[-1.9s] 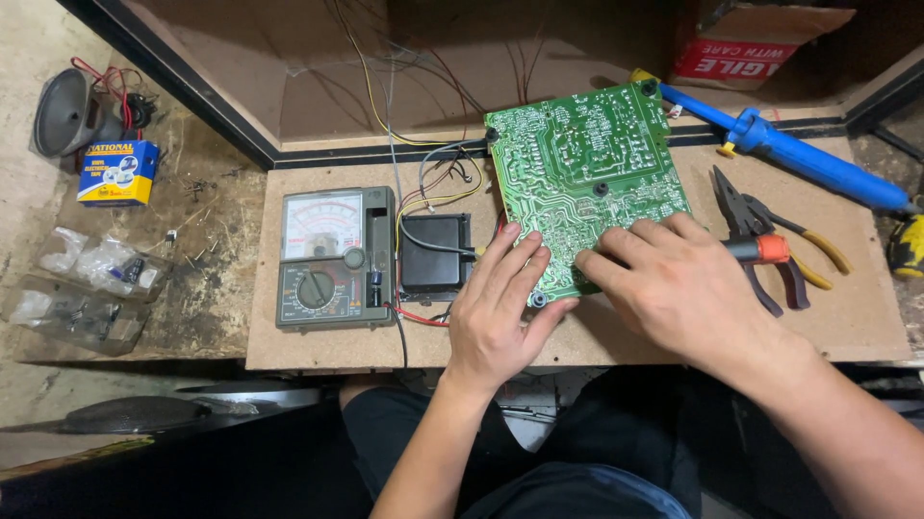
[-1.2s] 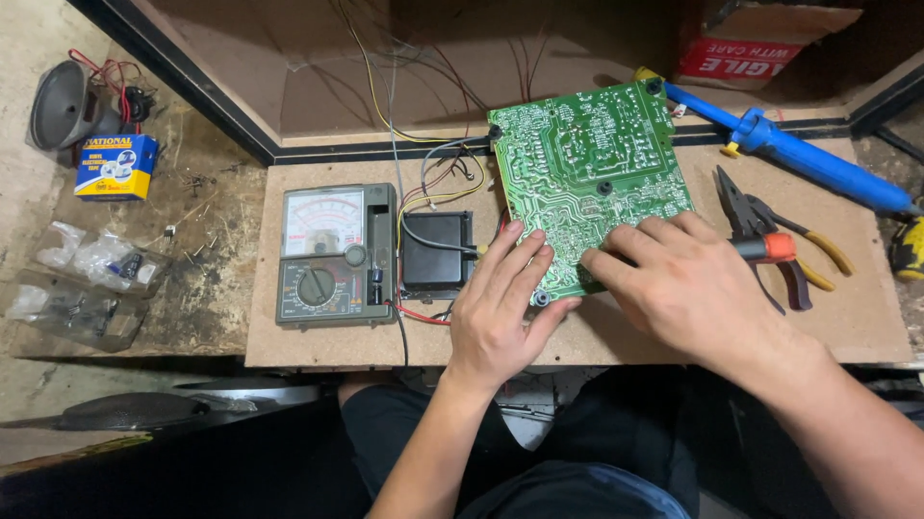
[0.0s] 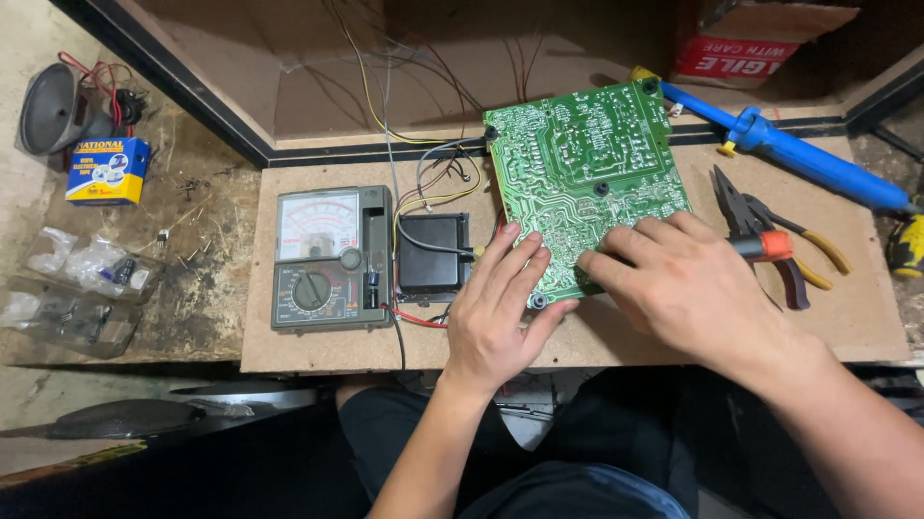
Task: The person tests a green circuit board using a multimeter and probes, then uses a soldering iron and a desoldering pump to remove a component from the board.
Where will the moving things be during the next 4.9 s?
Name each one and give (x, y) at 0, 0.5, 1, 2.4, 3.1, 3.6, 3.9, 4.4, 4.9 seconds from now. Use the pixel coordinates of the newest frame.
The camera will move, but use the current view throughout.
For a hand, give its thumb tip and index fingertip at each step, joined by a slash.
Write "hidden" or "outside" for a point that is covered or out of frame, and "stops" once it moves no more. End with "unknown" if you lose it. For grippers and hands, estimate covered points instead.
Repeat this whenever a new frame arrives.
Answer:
orange and black utility knife: (731, 249) (784, 257) (784, 275) (831, 282) (689, 335) (667, 334) (667, 327) (742, 321) hidden
left hand: (578, 298)/(549, 253) (578, 299)/(555, 285) (577, 297)/(548, 257) (576, 299)/(547, 269) (575, 301)/(548, 270) (573, 301)/(545, 269) (575, 297)/(547, 265) (574, 308)/(544, 271) (458, 403)/(460, 396)
right hand: (605, 282)/(591, 262) (739, 249)/(742, 235) (818, 281)/(830, 243) (880, 265)/(891, 238) (672, 342)/(679, 249) (639, 315)/(621, 245) (637, 305)/(621, 239) (707, 291)/(686, 224) unknown

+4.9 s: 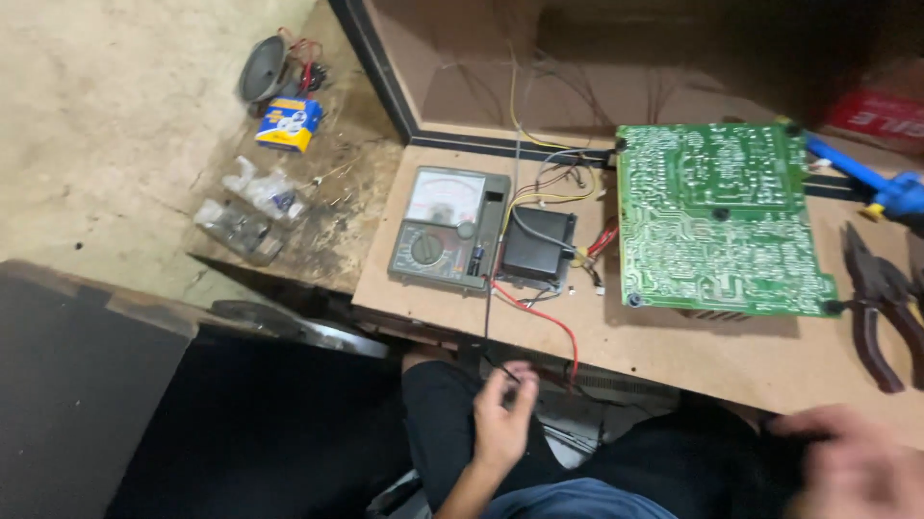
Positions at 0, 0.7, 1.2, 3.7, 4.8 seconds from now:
red multimeter probe: hidden (547, 413) (531, 417) (436, 385) (663, 292)
black multimeter probe: hidden (568, 439) (666, 451) (911, 518) (786, 299)
left hand: (525, 381)/(528, 375) (582, 428)/(595, 400) (540, 404)/(533, 397) (438, 413)/(445, 351) (702, 287)/(701, 274)

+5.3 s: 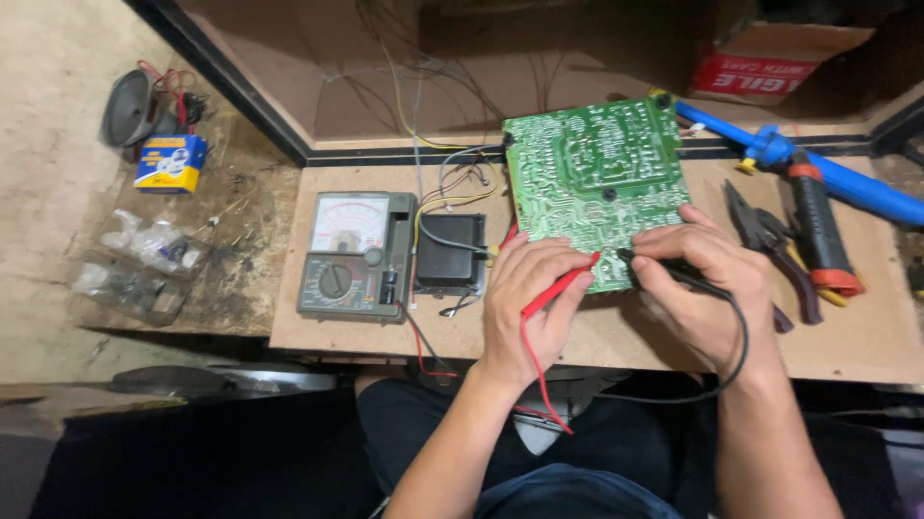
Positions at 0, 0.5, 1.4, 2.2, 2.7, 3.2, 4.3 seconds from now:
black multimeter probe: (670, 271) (668, 271) (672, 270) (672, 266) (676, 261) (680, 256) (682, 243)
right hand: (638, 255)/(640, 263) (632, 257)/(638, 262) (640, 253)/(642, 259) (640, 249)/(643, 252) (640, 257)/(641, 246) (643, 248)/(641, 243) (645, 240)/(643, 237)

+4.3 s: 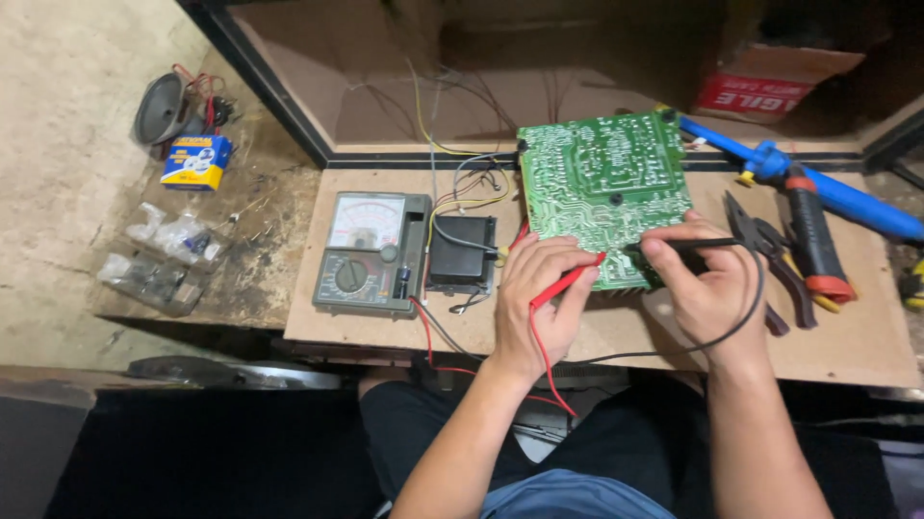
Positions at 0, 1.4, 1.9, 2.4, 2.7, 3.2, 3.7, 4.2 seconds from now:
red multimeter probe: (566, 283) (577, 285) (576, 284) (578, 285) (578, 285) (580, 287) (587, 293) (586, 295)

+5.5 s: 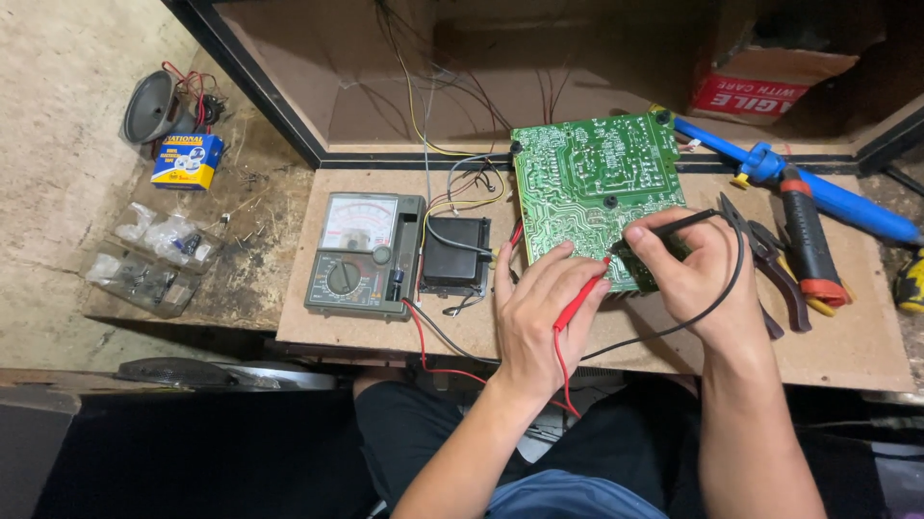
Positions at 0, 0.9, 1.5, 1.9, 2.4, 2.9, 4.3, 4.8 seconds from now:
red multimeter probe: (580, 296) (589, 298) (584, 300) (586, 299) (583, 296) (585, 297) (527, 451) (504, 393)
black multimeter probe: (668, 228) (667, 230) (677, 235) (673, 236) (672, 237) (672, 237) (605, 458) hidden
left hand: (605, 282)/(603, 272) (608, 278)/(606, 271) (606, 279)/(607, 271) (606, 278)/(605, 271) (606, 280)/(606, 275) (608, 283)/(607, 277) (556, 431)/(554, 417) (493, 429)/(495, 394)
right hand: (632, 227)/(631, 235) (632, 230)/(633, 236) (642, 231)/(638, 242) (640, 234)/(635, 243) (643, 235)/(639, 242) (641, 232)/(635, 243) (588, 451)/(566, 420) (681, 271)/(685, 279)

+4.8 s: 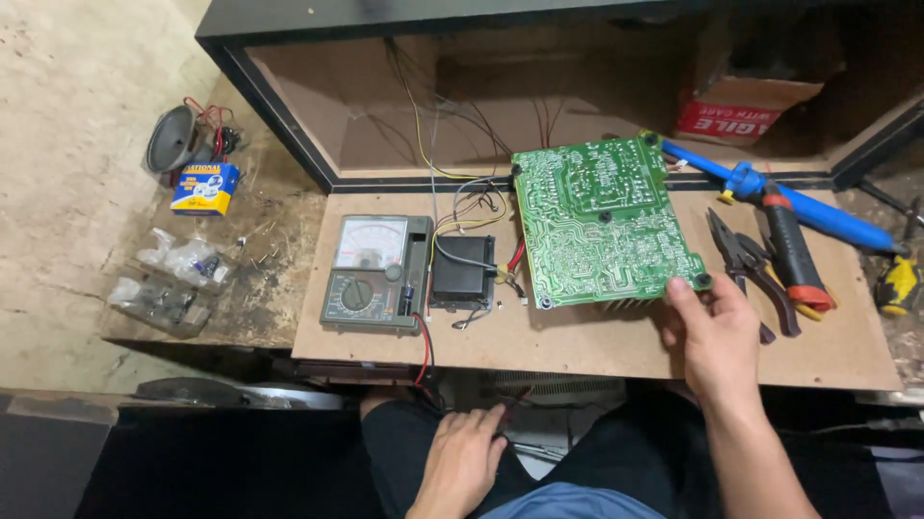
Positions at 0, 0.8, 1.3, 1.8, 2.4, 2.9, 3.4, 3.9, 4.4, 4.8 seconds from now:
green circuit board: (603, 222) (618, 241) (625, 233) stops
blue desoldering pump with yellow plunger: (768, 193) (768, 193) (768, 193) (768, 193) (783, 191) (875, 225) (900, 322) (711, 467) (592, 491) (609, 454)
orange-handled soldering iron: hidden hidden outside outside outside outside outside outside (735, 438) (923, 415)
left hand: (502, 441)/(503, 407) (515, 469)/(505, 426) unknown
right hand: (675, 281)/(679, 288) (712, 175)/(707, 182) outside outside (864, 237)/(896, 208) outside outside outside outside/(716, 475) outside

